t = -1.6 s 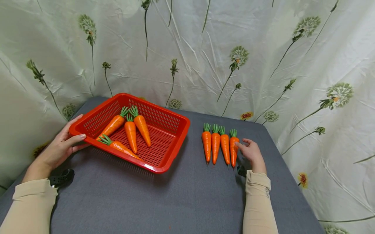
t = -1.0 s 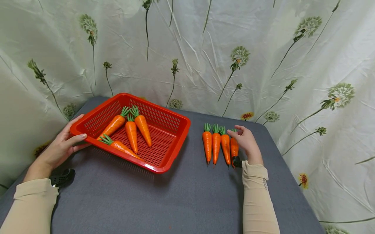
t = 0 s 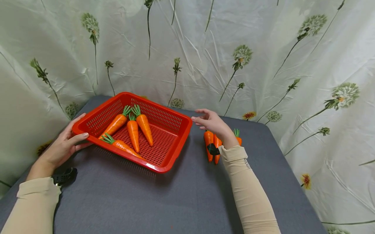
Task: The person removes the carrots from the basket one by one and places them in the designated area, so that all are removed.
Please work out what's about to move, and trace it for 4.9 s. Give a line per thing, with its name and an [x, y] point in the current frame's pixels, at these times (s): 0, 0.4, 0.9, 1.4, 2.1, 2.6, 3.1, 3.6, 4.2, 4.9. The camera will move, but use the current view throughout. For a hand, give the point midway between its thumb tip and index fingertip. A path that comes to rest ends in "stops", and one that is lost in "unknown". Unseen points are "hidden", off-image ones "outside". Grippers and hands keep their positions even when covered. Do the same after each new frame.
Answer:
right hand: [192, 115] [175, 114] [161, 115] [152, 114] [145, 119] [143, 123] stops

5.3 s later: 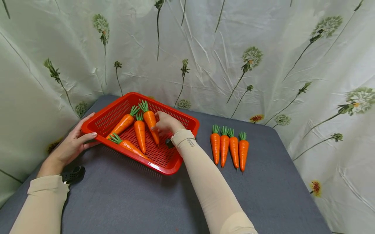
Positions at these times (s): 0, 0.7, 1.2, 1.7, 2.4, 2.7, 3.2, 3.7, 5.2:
orange carrot with green top: [151, 124] [152, 120] [158, 116] [168, 115] [178, 118] [183, 120] [195, 126] [209, 136] [216, 171]
right hand: [149, 123] [151, 120] [157, 116] [168, 114] [178, 116] [184, 118] [196, 124] [210, 134] [217, 168]

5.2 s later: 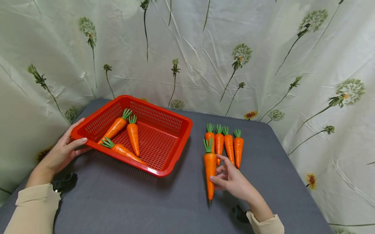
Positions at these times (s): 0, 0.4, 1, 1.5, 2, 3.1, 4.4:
orange carrot with green top: [210, 170] [211, 177] [212, 188] [214, 195] [215, 197] [210, 194] [203, 199]
right hand: [211, 167] [211, 172] [213, 183] [214, 189] [213, 189] [211, 188] [212, 182]

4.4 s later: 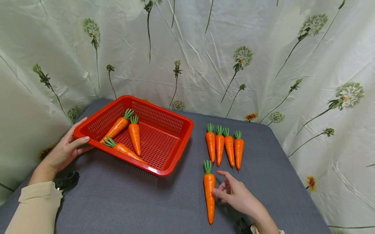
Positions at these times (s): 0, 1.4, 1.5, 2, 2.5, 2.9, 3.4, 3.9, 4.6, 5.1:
right hand: [213, 182] [176, 129] [171, 127] [155, 120] [142, 119] [135, 123] [130, 130] [132, 133] stops

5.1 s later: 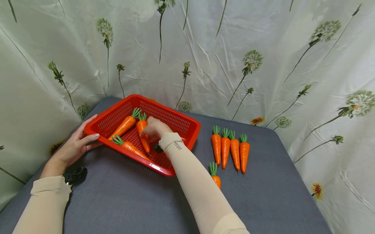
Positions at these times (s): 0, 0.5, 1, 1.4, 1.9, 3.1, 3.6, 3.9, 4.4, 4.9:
orange carrot with green top: [143, 133] [145, 131] [146, 127] [151, 123] [154, 119] [179, 116] [188, 118] [193, 120] [206, 126] [216, 137]
right hand: [140, 131] [142, 130] [143, 125] [147, 119] [151, 114] [177, 111] [186, 114] [192, 115] [206, 121] [216, 132]

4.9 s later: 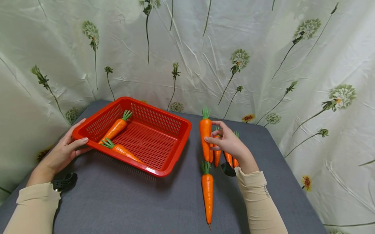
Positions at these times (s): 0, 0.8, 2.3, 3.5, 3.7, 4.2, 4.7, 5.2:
orange carrot with green top: [206, 135] [220, 158] [223, 194] stops
right hand: [206, 131] [222, 153] [223, 187] [220, 187] stops

